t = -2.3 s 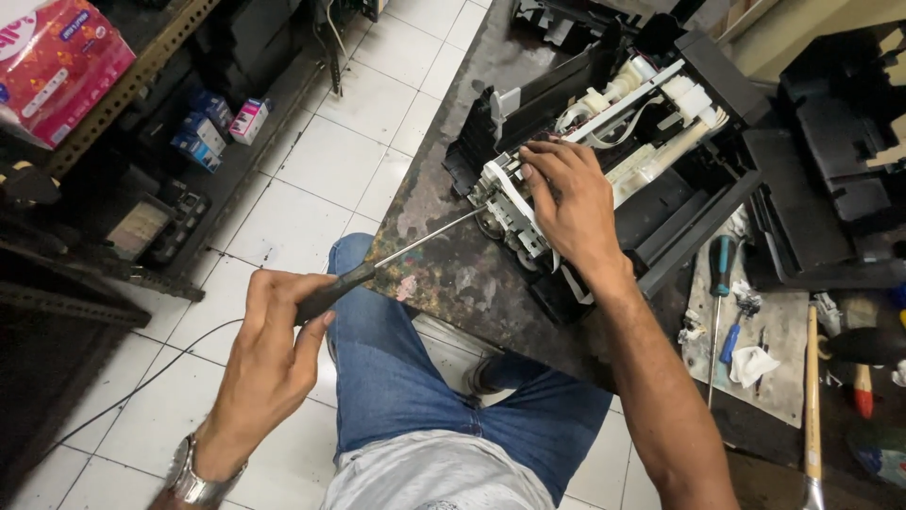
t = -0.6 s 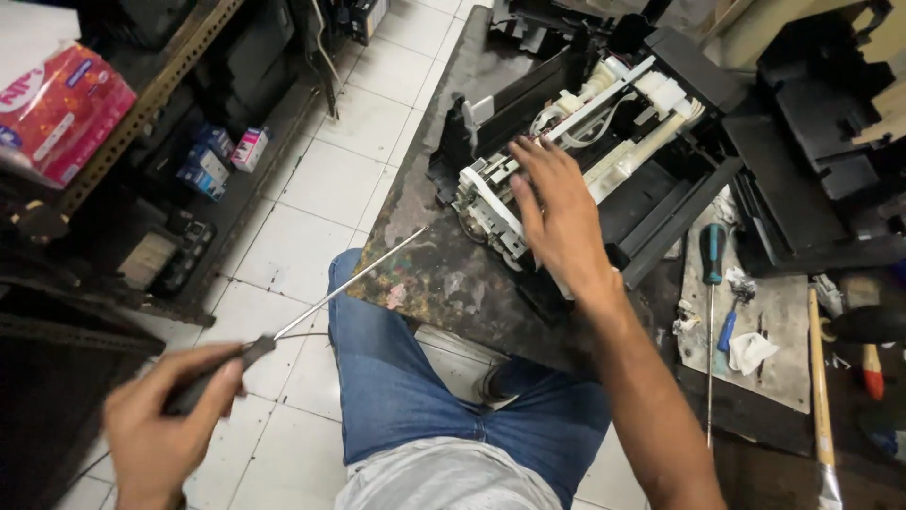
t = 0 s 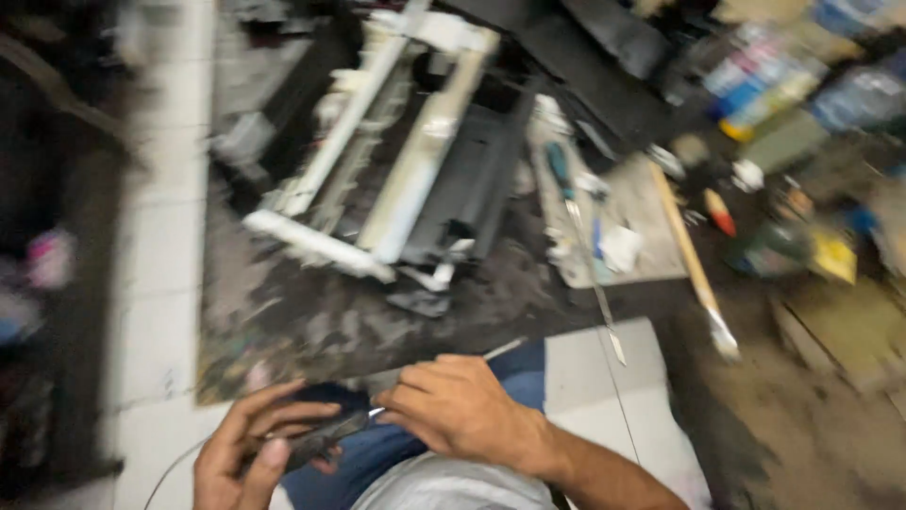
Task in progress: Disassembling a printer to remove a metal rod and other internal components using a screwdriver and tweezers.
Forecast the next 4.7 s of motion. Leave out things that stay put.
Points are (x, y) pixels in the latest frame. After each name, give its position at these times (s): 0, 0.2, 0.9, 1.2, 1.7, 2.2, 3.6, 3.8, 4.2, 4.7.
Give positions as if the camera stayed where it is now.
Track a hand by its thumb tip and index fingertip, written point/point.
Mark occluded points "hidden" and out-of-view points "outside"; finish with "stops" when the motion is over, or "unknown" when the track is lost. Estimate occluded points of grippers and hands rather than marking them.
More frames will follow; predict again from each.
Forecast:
long black-handled screwdriver: (368, 415) (417, 364) (285, 391) (316, 360) (358, 325) (393, 298) (491, 277) (509, 282) (590, 251) (525, 291)
left hand: (284, 436)/(298, 389) (345, 416)/(339, 372) (232, 379)/(262, 374) (223, 391)/(226, 362) (290, 330)/(285, 307) (303, 323)/(302, 294) (426, 323)/(421, 292) (442, 325)/(440, 295) (378, 318)/(392, 279) (387, 40)/outside
right hand: (380, 419)/(375, 398) (434, 362)/(427, 345) (694, 230)/(698, 223) (694, 226)/(701, 222) (581, 281)/(584, 267) (586, 268)/(595, 266) (494, 325)/(500, 288) (497, 313)/(505, 274) (577, 273)/(569, 248) (452, 319)/(497, 288)

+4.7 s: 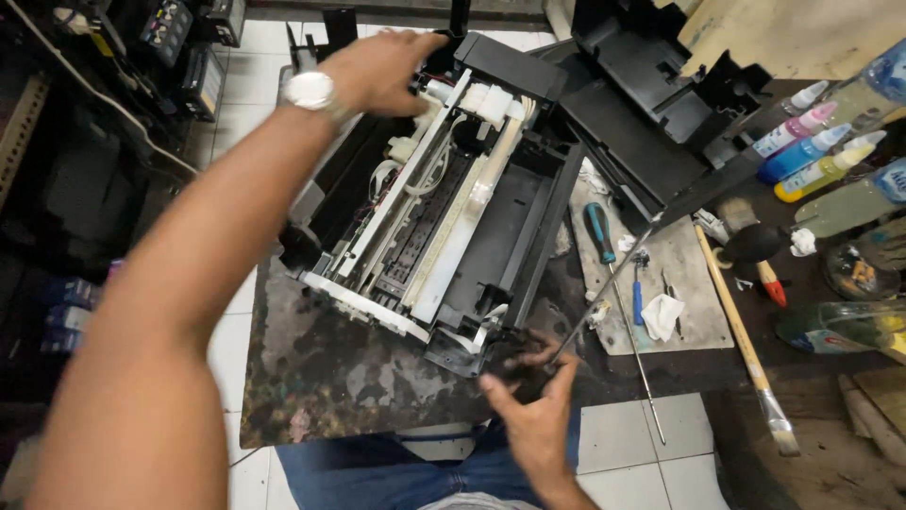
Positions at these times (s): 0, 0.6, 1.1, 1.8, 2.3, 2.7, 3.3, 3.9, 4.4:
long black-handled screwdriver: (559, 354) (540, 331) (539, 324) (545, 325) (575, 328) (571, 330) (571, 326) (569, 328) (571, 339)
left hand: (436, 113)/(444, 39) (477, 75)/(500, 29) (474, 87)/(494, 35) (474, 87)/(497, 31) (471, 90)/(491, 29) (403, 73)/(423, 15) (414, 75)/(410, 78) (419, 51)/(399, 67) (412, 71)/(418, 90)
right hand: (485, 378)/(531, 349) (466, 353)/(509, 346) (478, 333)/(510, 327) (482, 329)/(548, 322) (510, 330)/(544, 319) (513, 330)/(549, 313) (511, 331)/(554, 315) (509, 336)/(551, 319) (513, 341)/(544, 337)

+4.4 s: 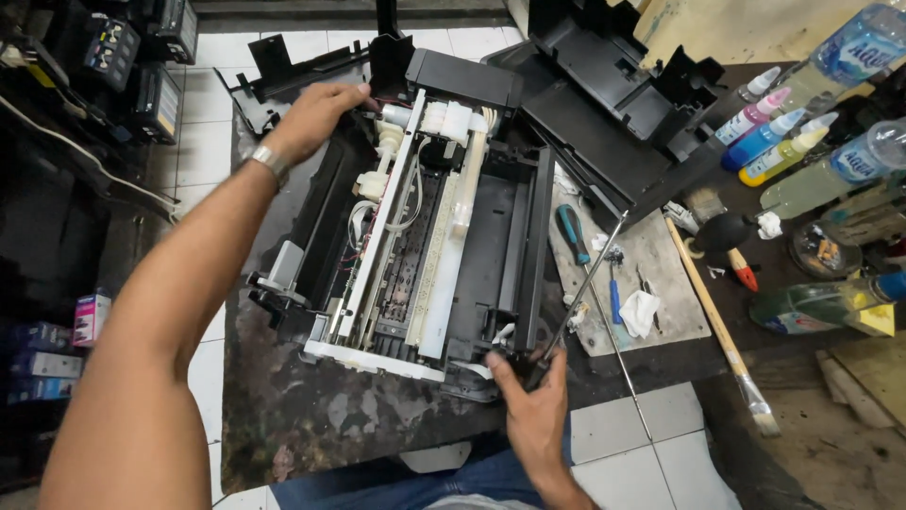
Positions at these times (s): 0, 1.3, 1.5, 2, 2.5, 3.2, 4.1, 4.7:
long black-handled screwdriver: (551, 347) (682, 330) (612, 310) (472, 215) (461, 201) (469, 198) (434, 234) (464, 213)
opened printer chassis: (418, 241) (477, 250) (477, 250) (482, 250) (482, 249) (480, 256) (446, 287) (458, 248)
black ink tank unit: (464, 79) (458, 74) (463, 73) (465, 76) (458, 78) (364, 70) (266, 164) (284, 167)
left hand: (368, 89)/(377, 107) (449, 99)/(444, 17) (464, 105)/(463, 46) (455, 109)/(453, 53) (455, 108)/(437, 50) (366, 97)/(327, 70) (283, 185)/(227, 174) (294, 202)/(228, 179)
right hand: (493, 356)/(524, 347) (626, 322)/(648, 326) (572, 315)/(582, 309) (440, 257)/(458, 246) (436, 241)/(448, 229) (445, 240)/(465, 233) (435, 289)/(450, 270) (465, 273)/(480, 241)

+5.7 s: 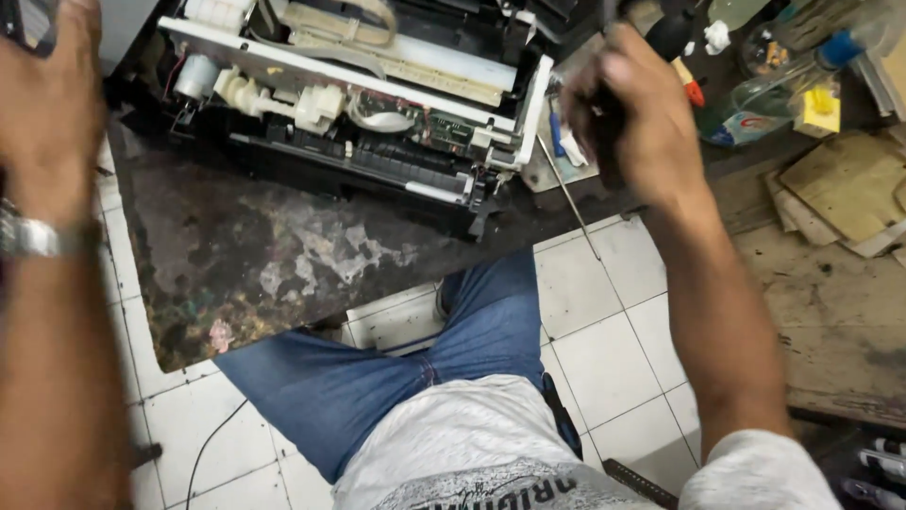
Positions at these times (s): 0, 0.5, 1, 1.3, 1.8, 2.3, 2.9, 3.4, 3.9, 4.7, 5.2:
long black-handled screwdriver: (609, 71) (624, 285) (571, 336) (556, 342) (496, 338) (484, 322) (480, 318) (474, 317) (461, 319) (453, 320) (447, 312)
black ink tank unit: (120, 31) hidden hidden hidden hidden hidden hidden hidden (91, 39) stops
left hand: outside/(37, 6) (507, 273)/(506, 229) (513, 242)/(486, 179) (506, 252)/(491, 190) (488, 279)/(492, 270) (487, 272)/(489, 255) (485, 269)/(489, 251) (474, 265)/(486, 260) (440, 382)/(466, 382) (463, 410)/(433, 352) (462, 401)/(433, 339)
right hand: (606, 59)/(587, 95) (622, 295)/(595, 274) (573, 339)/(551, 343) (553, 345)/(532, 347) (491, 325)/(477, 331) (479, 303)/(468, 315) (477, 299)/(467, 309) (471, 291)/(469, 302) (466, 287)/(443, 291) (468, 232)/(453, 247) (468, 237)/(466, 246)

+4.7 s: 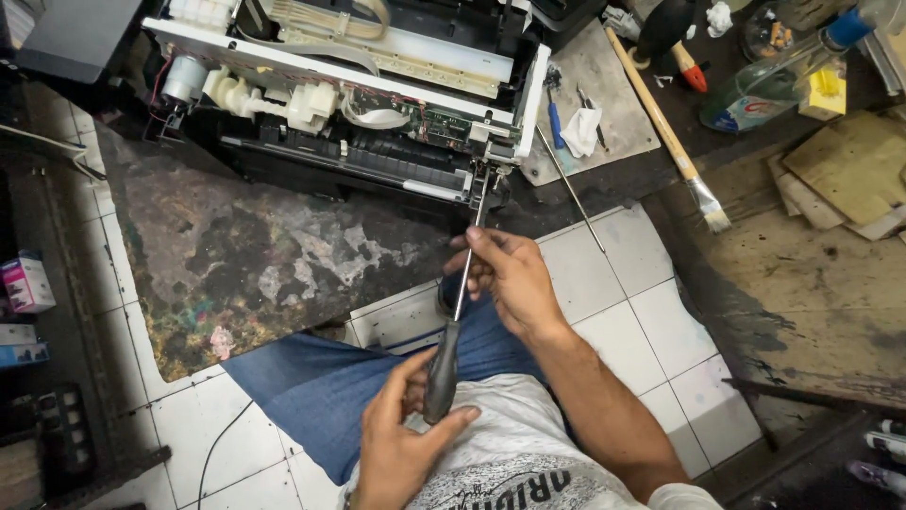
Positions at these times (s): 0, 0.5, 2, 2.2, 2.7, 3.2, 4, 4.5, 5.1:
left hand: (468, 411)/(436, 352) (467, 403)/(436, 340) (455, 378)/(433, 347) (442, 359)/(449, 348) (454, 356)/(441, 340) (435, 336)/(463, 323) (454, 363)/(449, 314) (416, 354)/(418, 312) (458, 362)/(434, 333)
right hand: (467, 230)/(452, 246) (467, 236)/(465, 245) (537, 137)/(530, 136) (487, 103)/(488, 88) (481, 110)/(486, 99) stops

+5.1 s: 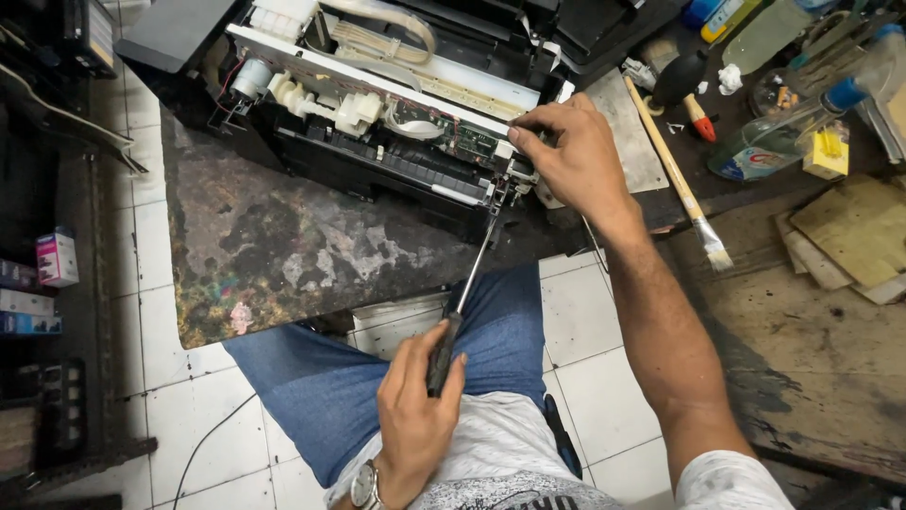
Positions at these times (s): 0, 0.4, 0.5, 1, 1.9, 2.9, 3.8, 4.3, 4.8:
long black-handled screwdriver: (457, 313) (459, 312) (462, 315) (460, 312) (468, 315) (668, 152) (630, 130) (628, 121) (628, 121)
metal tweezers: (600, 128) (600, 128) (600, 128) (600, 128) (600, 128) (600, 128) (600, 128) (695, 123) (558, 196)
left hand: (464, 357)/(444, 326) (427, 352)/(426, 319) (439, 356)/(434, 323) (450, 361)/(445, 330) (467, 343)/(478, 335) (475, 142)/(474, 132) (494, 141)/(491, 119) (490, 141)/(511, 102) (548, 183)/(543, 179)
right hand: (510, 131)/(512, 127) (509, 132)/(512, 128) (509, 132)/(511, 128) (510, 130)/(513, 124) (511, 135)/(514, 130) (683, 209)/(681, 205) (610, 148)/(623, 146) (689, 117)/(690, 107) (563, 214)/(569, 201)

